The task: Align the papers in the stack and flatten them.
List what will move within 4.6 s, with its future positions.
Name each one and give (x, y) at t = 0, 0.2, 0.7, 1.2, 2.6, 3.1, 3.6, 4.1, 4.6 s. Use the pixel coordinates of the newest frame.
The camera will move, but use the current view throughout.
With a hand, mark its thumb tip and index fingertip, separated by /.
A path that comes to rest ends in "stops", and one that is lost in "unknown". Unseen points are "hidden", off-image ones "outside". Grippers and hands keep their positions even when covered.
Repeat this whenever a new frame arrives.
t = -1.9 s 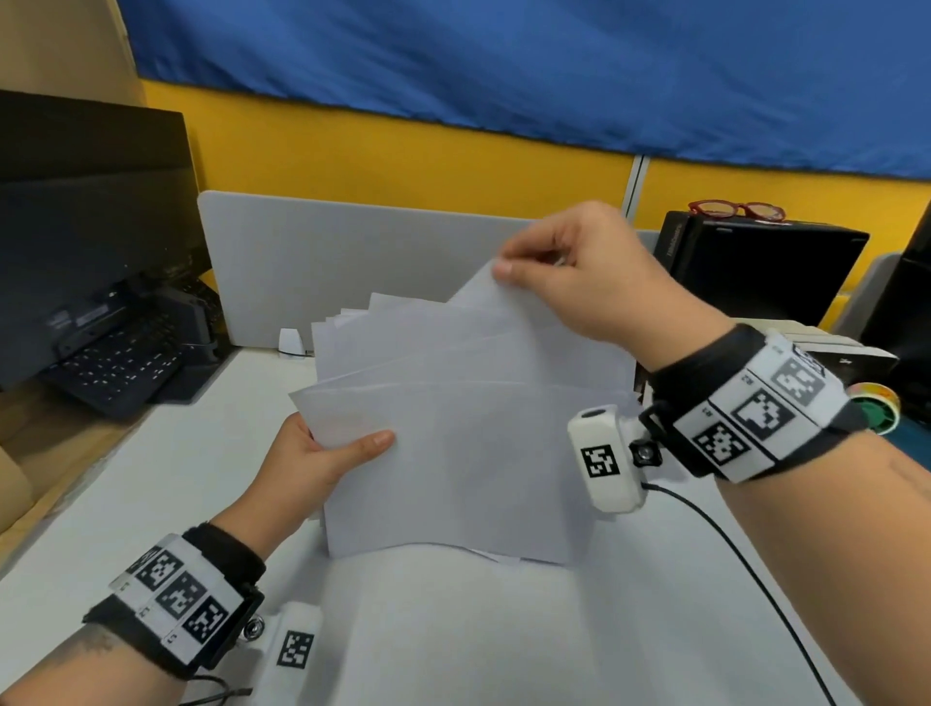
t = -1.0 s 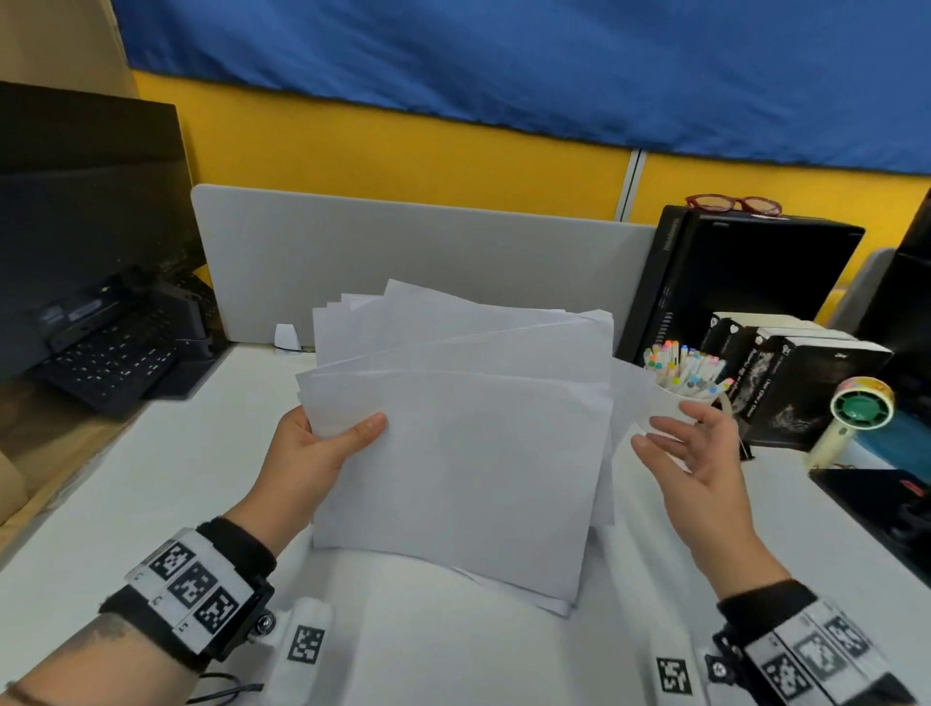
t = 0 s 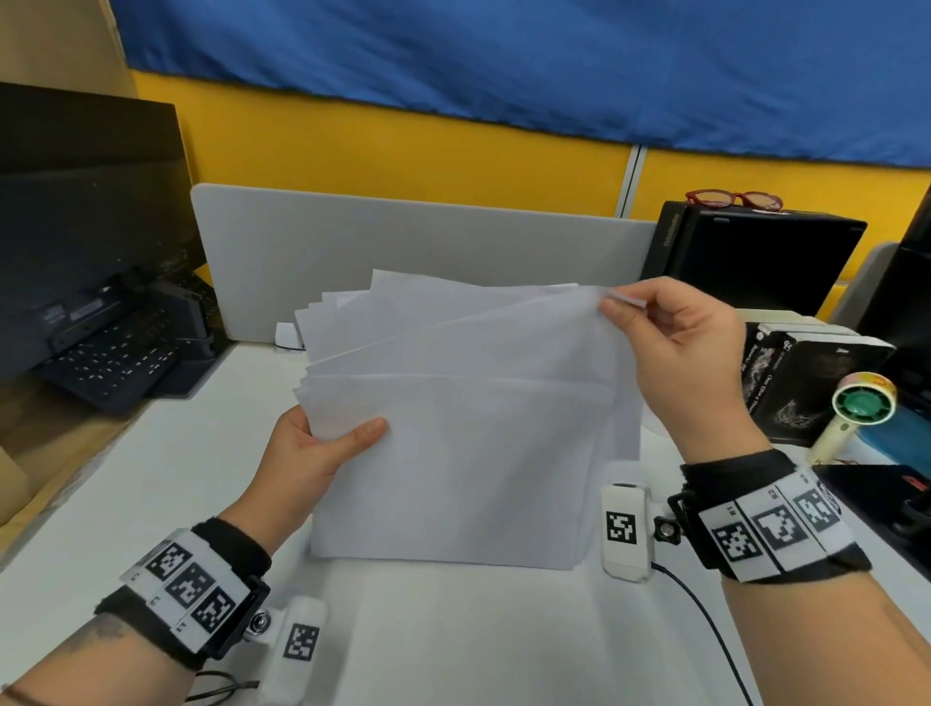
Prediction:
stack of white paper sheets: (463, 422) (473, 415) (476, 449) (481, 348) (399, 483) (428, 473) (444, 510) (438, 499) (462, 369)
left hand: (379, 422)/(376, 397) (383, 425)/(374, 397) (384, 448)/(375, 400) (381, 366)/(387, 342) (355, 481)/(349, 492) (355, 498)/(351, 488) (328, 435)/(358, 481) (377, 505)/(369, 476) (407, 416)/(386, 365)
right hand: (616, 297)/(610, 296) (664, 277)/(653, 272) (595, 467)/(594, 417) (582, 354)/(581, 335) (495, 513)/(514, 518) (675, 416)/(665, 414) (566, 457)/(564, 450) (540, 436)/(565, 424) (547, 402)/(547, 378)

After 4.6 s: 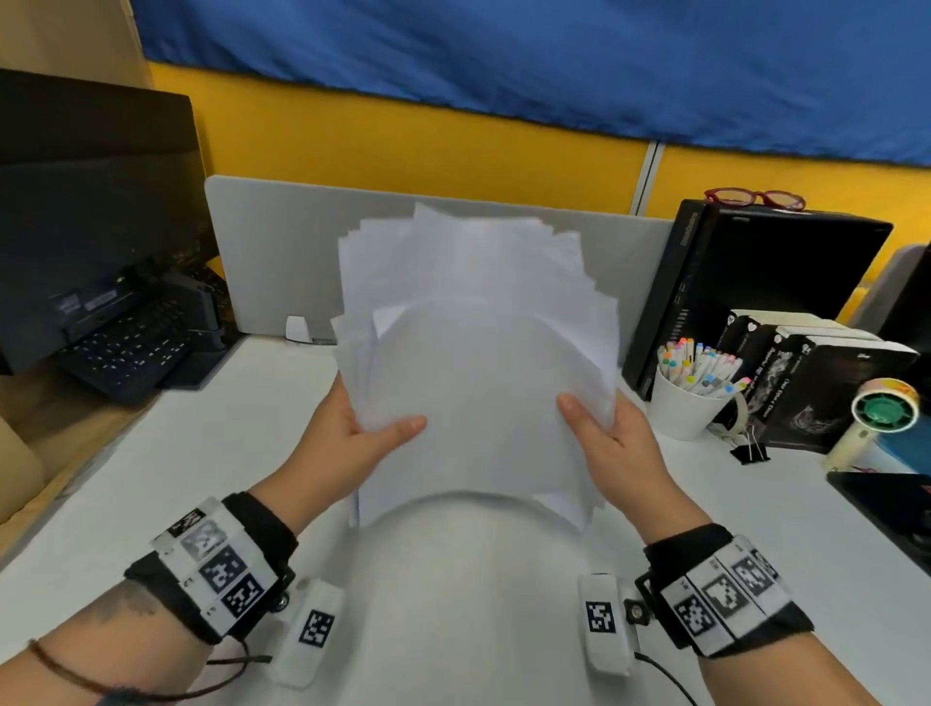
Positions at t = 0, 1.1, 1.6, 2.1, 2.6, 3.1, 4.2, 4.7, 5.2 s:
stack of white paper sheets: (474, 367) (473, 411) (459, 423) (479, 401) (448, 506) (472, 402) (477, 431) (474, 441) (476, 426)
left hand: (418, 413)/(397, 361) (397, 403)/(403, 373) (415, 447)/(403, 404) (403, 424)/(400, 410) (346, 409)/(371, 447) (398, 399)/(384, 357) (405, 430)/(376, 366) (405, 449)/(391, 403) (400, 444)/(392, 408)
right hand: (559, 402)/(560, 378) (552, 430)/(566, 399) (424, 324)/(433, 279) (785, 37)/(807, 50) (549, 431)/(553, 431) (546, 411)/(554, 375) (552, 485)/(551, 433) (554, 431)/(579, 391) (635, 241)/(636, 256)

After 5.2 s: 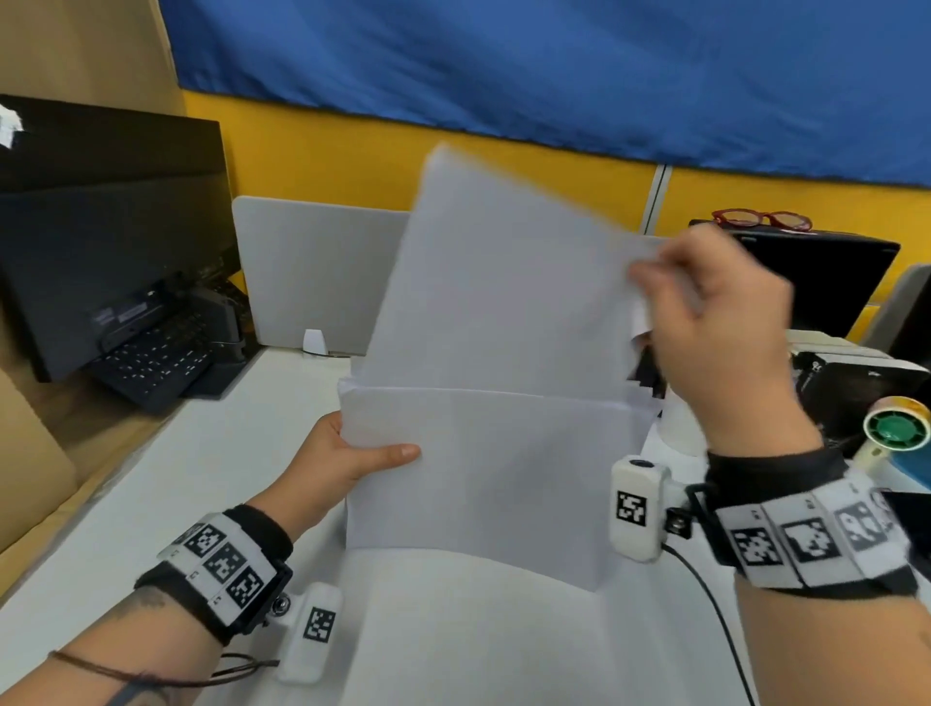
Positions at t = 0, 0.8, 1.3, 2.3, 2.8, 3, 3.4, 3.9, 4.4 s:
stack of white paper sheets: (492, 437) (495, 463) (491, 465) (500, 415) (507, 440) (513, 447) (522, 417) (513, 442) (564, 144)
left hand: (418, 453)/(408, 419) (413, 437)/(411, 407) (409, 437)/(408, 408) (407, 399)/(398, 353) (446, 469)/(434, 439) (450, 442)/(434, 415) (439, 421)/(416, 375) (440, 425)/(429, 400) (455, 151)/(432, 113)
right hand: (645, 262)/(646, 276) (653, 455)/(638, 437) (602, 488)/(579, 464) (576, 432)/(598, 397) (553, 507)/(562, 475) (565, 492)/(575, 457) (585, 450)/(603, 424) (571, 452)/(583, 435) (651, 186)/(680, 163)

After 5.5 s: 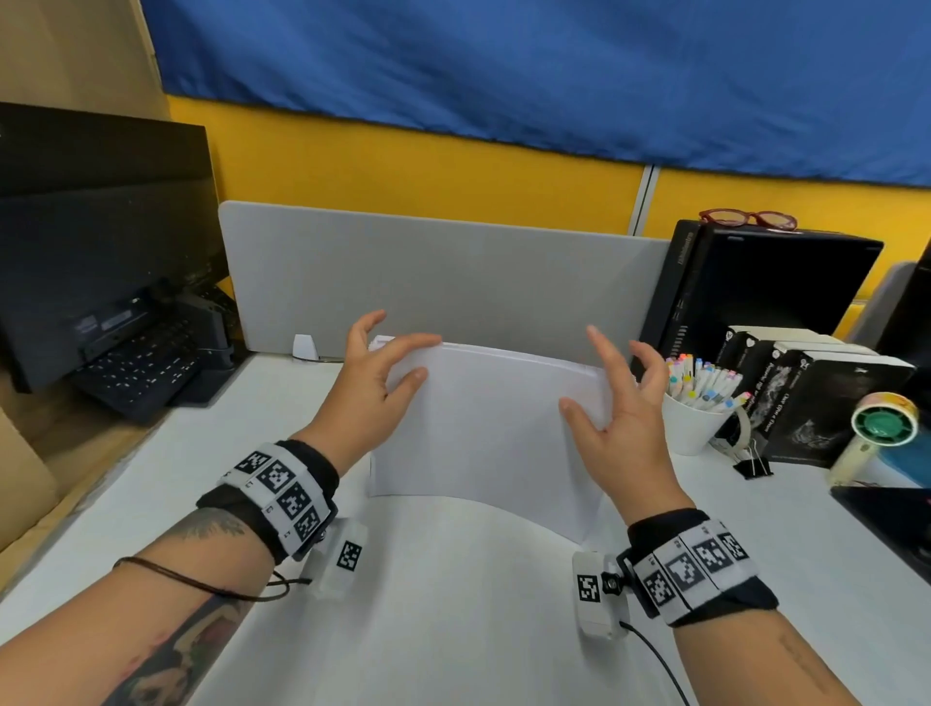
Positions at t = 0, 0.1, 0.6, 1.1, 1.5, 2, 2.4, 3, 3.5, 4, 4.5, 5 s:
stack of white paper sheets: (492, 434) (494, 434) (488, 434) (485, 434) (476, 428) (510, 347) (503, 405) (503, 409) (512, 371) (516, 402) stops
left hand: (424, 370)/(440, 337) (427, 377)/(447, 341) (425, 376)/(396, 321) (416, 375)/(417, 359) (418, 419)/(414, 388) (443, 287)/(428, 264) (456, 354)/(438, 324) (455, 384)/(452, 362) (461, 307)/(448, 291) (461, 402)/(445, 381) (478, 422)/(448, 375) (463, 366)/(447, 351)
right hand: (567, 401)/(577, 347) (571, 400)/(569, 350) (533, 375)/(552, 322) (429, 377)/(448, 288) (463, 376)/(463, 364) (565, 315)/(581, 294) (558, 387)/(572, 358) (546, 401)/(569, 377) (555, 360)/(574, 343) (542, 431)/(565, 403) (560, 371)/(608, 344) (560, 383)/(583, 356)

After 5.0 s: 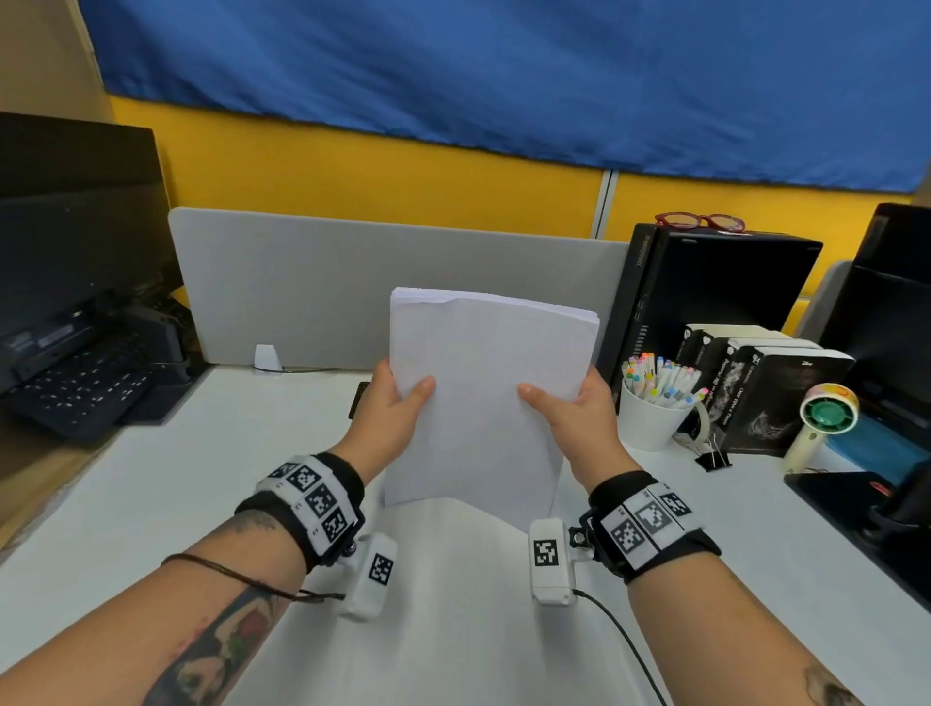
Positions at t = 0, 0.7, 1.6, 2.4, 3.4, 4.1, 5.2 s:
stack of white paper sheets: (483, 402) (479, 409) (480, 404) (486, 405) (492, 406) (501, 408) (497, 415)
left hand: (428, 373)/(412, 358) (437, 299)/(427, 267) (440, 336)/(437, 305) (440, 334)/(443, 299) (449, 340)/(448, 309) (455, 342)/(452, 301) (452, 336)/(440, 312)
right hand: (525, 387)/(547, 359) (522, 400)/(536, 370) (550, 352)/(558, 321) (536, 375)/(553, 325) (541, 362)/(563, 325) (560, 362)/(585, 319) (568, 360)/(582, 322)

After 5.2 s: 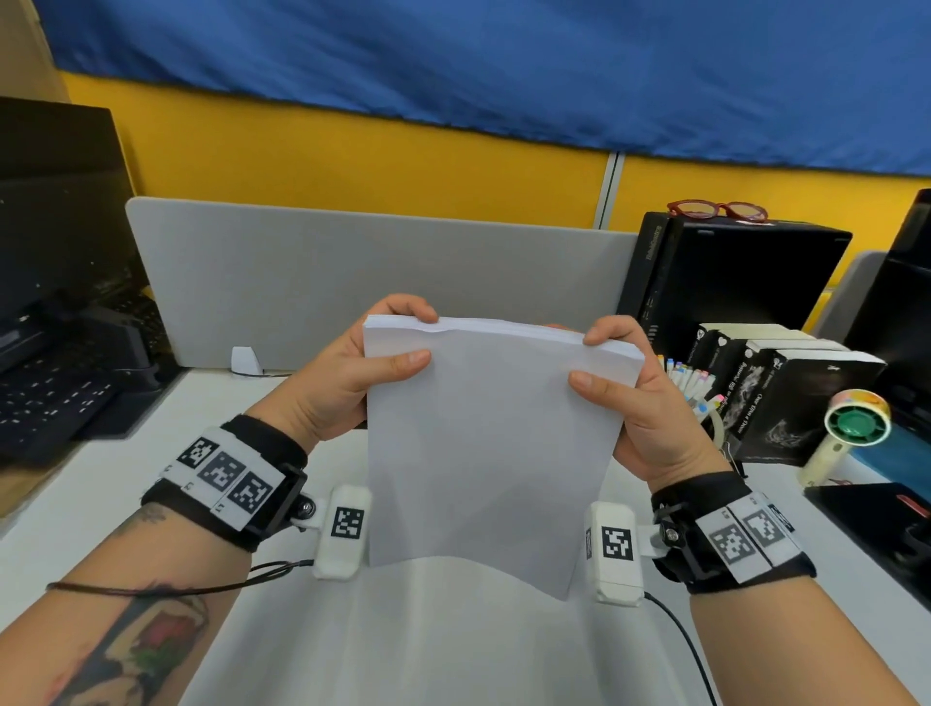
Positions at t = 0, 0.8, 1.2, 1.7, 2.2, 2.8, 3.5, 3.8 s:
left hand: (435, 353)/(421, 324) (429, 326)/(429, 314) (439, 347)/(425, 301) (456, 410)/(443, 372) (436, 511)/(438, 472) (449, 332)/(454, 319) (443, 325)/(455, 317) (451, 320)/(452, 325)
right hand: (572, 379)/(588, 334) (569, 366)/(592, 336) (563, 377)/(589, 324) (525, 438)/(547, 392) (522, 471)/(541, 437) (523, 468)/(540, 430) (582, 347)/(589, 340) (581, 344)/(587, 341)

